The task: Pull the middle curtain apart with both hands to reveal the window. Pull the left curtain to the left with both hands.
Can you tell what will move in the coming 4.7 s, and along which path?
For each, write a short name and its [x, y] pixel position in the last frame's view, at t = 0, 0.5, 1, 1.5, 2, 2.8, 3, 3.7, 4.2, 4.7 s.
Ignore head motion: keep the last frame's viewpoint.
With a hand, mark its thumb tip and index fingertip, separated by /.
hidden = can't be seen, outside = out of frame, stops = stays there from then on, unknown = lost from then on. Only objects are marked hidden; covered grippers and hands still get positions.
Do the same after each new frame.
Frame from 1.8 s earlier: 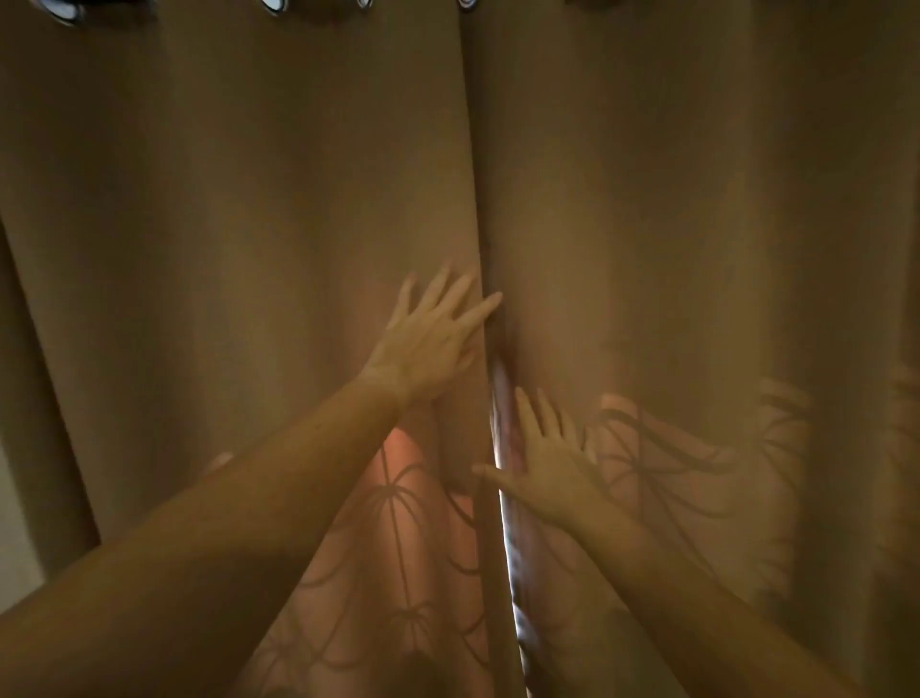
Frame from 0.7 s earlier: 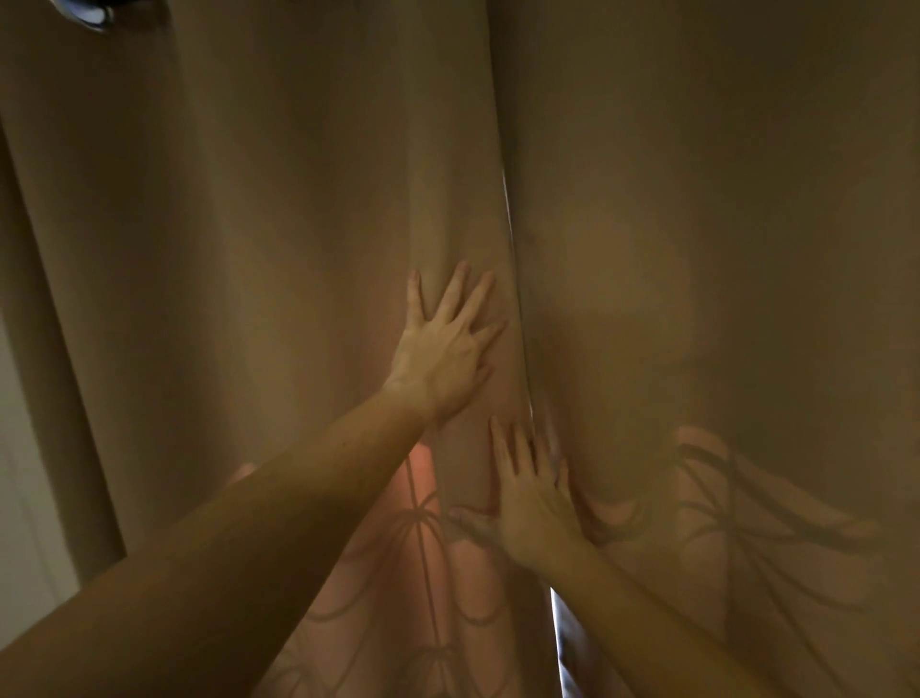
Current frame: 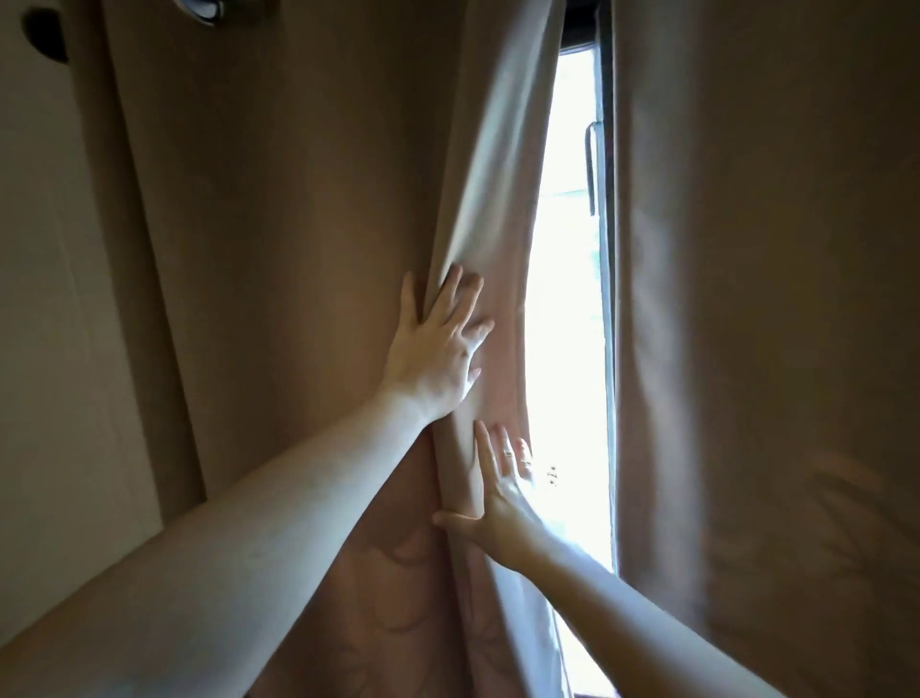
brown curtain panel: [331, 331] [307, 335] [273, 347] [235, 349] [195, 347] [159, 357] [158, 362] [206, 373] [239, 377] [246, 401]
left hand: [480, 364]/[488, 313] [401, 360]/[411, 313] [320, 366]/[330, 319] [247, 372]/[256, 327] [183, 371]/[196, 329] [121, 369]/[137, 336] [126, 373]/[141, 338] [192, 397]/[205, 357] [290, 386]/[293, 336] [392, 397]/[396, 338]
right hand: [433, 510]/[485, 415] [357, 503]/[406, 412] [276, 507]/[322, 418] [196, 511]/[249, 420] [132, 509]/[190, 420] [71, 510]/[136, 425] [75, 515]/[139, 428] [164, 536]/[211, 443] [280, 542]/[315, 442] [389, 553]/[414, 450]

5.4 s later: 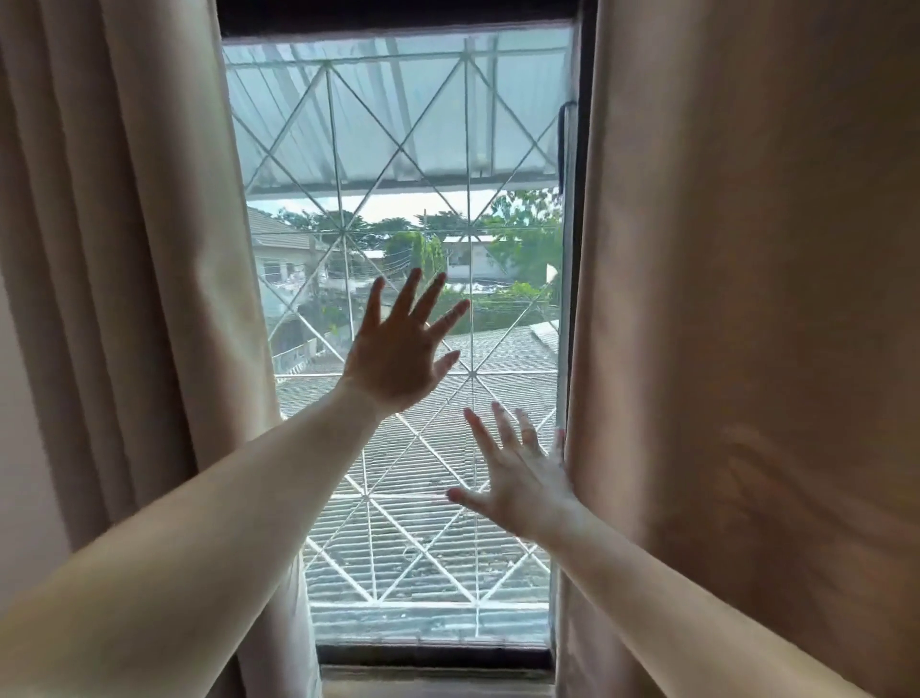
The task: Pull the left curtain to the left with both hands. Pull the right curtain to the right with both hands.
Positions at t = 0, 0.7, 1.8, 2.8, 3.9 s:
brown curtain panel: [747, 345] [724, 349] outside outside outside
left hand: [462, 347]/[466, 290] [592, 337]/[599, 273] [843, 303]/[837, 224] outside outside
right hand: [447, 488]/[472, 401] [526, 457]/[555, 383] [736, 459]/[757, 382] [884, 433]/outside outside

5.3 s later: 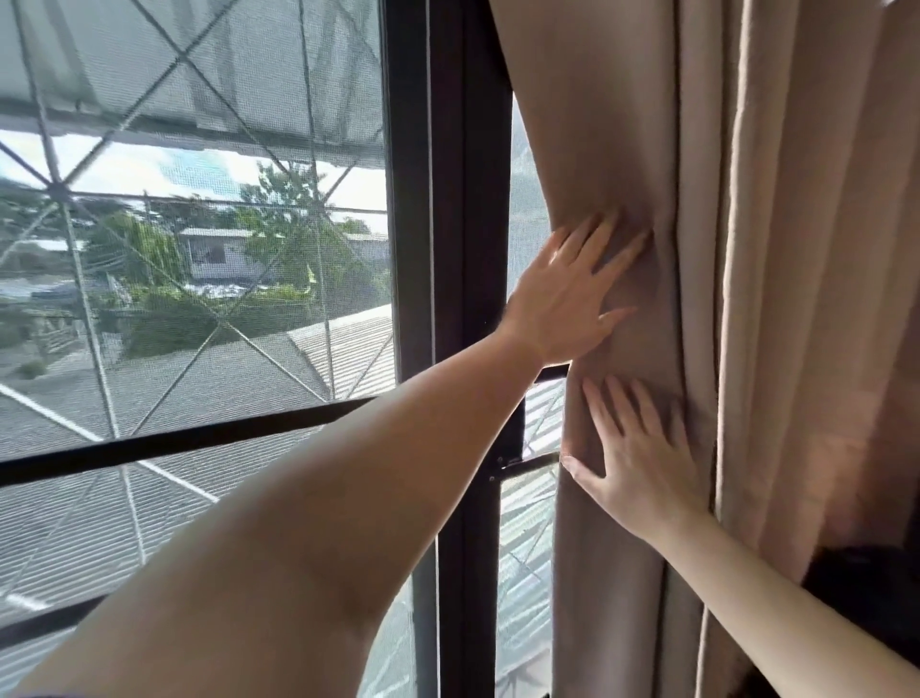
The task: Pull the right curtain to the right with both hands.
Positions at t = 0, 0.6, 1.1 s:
brown curtain panel: [740, 338] [720, 393] [675, 427]
left hand: [628, 301]/[630, 231] [593, 349]/[595, 268] [529, 376]/[532, 279]
right hand: [569, 456]/[597, 388] [534, 532]/[558, 443] [458, 586]/[488, 471]

